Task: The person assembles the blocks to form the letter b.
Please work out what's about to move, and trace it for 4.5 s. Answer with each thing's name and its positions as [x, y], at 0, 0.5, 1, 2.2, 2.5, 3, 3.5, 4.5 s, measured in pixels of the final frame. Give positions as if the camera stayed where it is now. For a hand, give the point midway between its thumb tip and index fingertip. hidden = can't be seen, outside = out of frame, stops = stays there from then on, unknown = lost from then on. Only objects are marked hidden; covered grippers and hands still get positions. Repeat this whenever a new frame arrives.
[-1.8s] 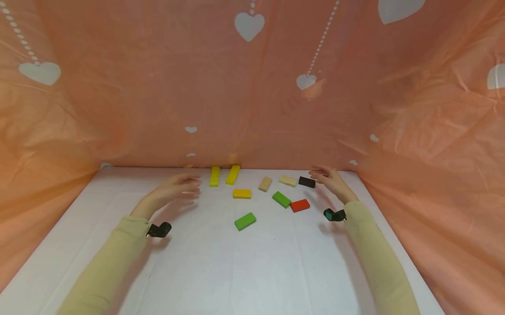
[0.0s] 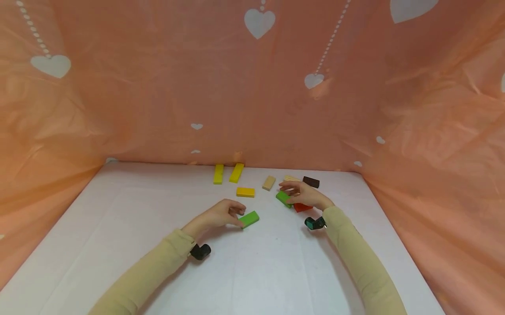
green block: [249, 220] [249, 219] [249, 220] [244, 218] [238, 214] [230, 215] [230, 230] [227, 240]
green block: [284, 199] [284, 198] [283, 199] [284, 199] [284, 198] [277, 194] [260, 200] [241, 212]
left hand: [243, 217] [245, 219] [246, 221] [240, 220] [233, 217] [225, 218] [224, 231] [221, 240]
right hand: [280, 193] [279, 195] [278, 196] [278, 199] [278, 197] [270, 192] [254, 197] [237, 208]

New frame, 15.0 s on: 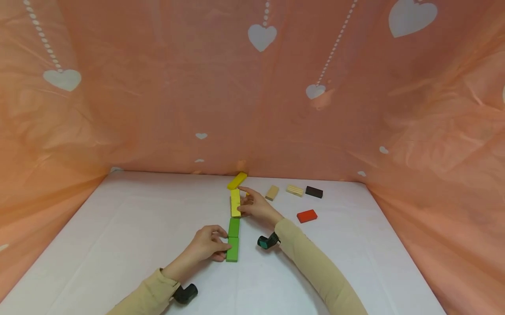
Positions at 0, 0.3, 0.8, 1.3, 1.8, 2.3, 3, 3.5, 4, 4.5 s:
right hand: [235, 198] [234, 199] [235, 200] [234, 203] [235, 205] [235, 205] [243, 198] [253, 194] [251, 185] [244, 180]

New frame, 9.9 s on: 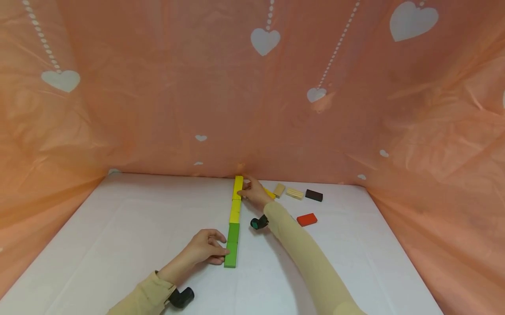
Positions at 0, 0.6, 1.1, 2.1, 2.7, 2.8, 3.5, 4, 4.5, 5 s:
right hand: [237, 184] [238, 185] [237, 187] [240, 183] [259, 180] [264, 181] [300, 193] [305, 210] [302, 218] [301, 221]

